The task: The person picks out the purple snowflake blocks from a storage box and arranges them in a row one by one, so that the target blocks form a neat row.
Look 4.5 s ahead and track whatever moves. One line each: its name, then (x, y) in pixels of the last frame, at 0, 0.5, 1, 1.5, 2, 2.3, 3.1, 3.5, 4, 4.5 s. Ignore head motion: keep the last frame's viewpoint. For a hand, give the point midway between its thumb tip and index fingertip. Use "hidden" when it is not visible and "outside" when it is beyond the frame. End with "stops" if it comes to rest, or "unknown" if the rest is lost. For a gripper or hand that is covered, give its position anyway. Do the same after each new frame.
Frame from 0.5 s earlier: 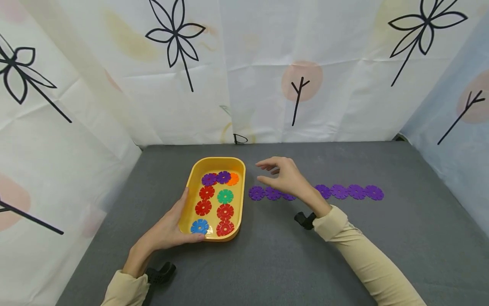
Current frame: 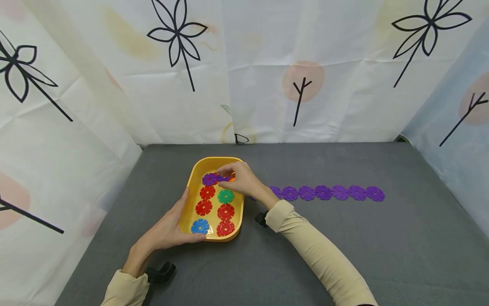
purple snowflake block: (223, 178) (222, 179) (222, 183) (218, 192) (216, 192) (216, 190) (216, 191) (216, 188) (214, 183) (233, 180)
right hand: (216, 180) (214, 180) (213, 185) (209, 193) (212, 195) (211, 194) (211, 194) (211, 192) (209, 187) (227, 182)

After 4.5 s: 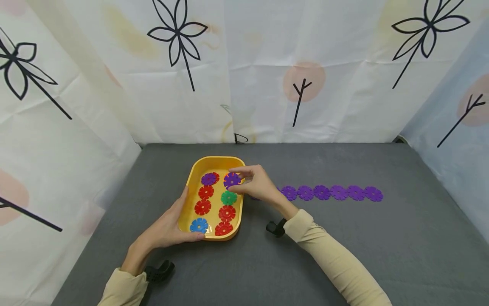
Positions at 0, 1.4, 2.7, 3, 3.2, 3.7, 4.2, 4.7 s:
purple snowflake block: (232, 180) (367, 184) (390, 192) stops
right hand: (226, 181) (363, 181) (392, 190) (391, 187) (377, 176) (307, 166) (252, 177) (213, 185)

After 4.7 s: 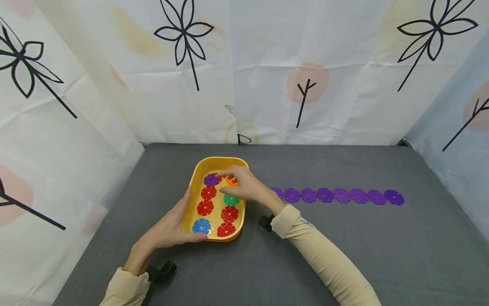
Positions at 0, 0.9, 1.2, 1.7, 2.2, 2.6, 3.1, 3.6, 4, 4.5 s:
purple snowflake block: (211, 180) (211, 189) (214, 194) (214, 193) (214, 192) (215, 193) (215, 193) (217, 183) (244, 184) (296, 189)
right hand: (216, 185) (205, 196) (207, 195) (210, 194) (210, 195) (209, 195) (210, 196) (211, 185) (240, 185) (294, 189)

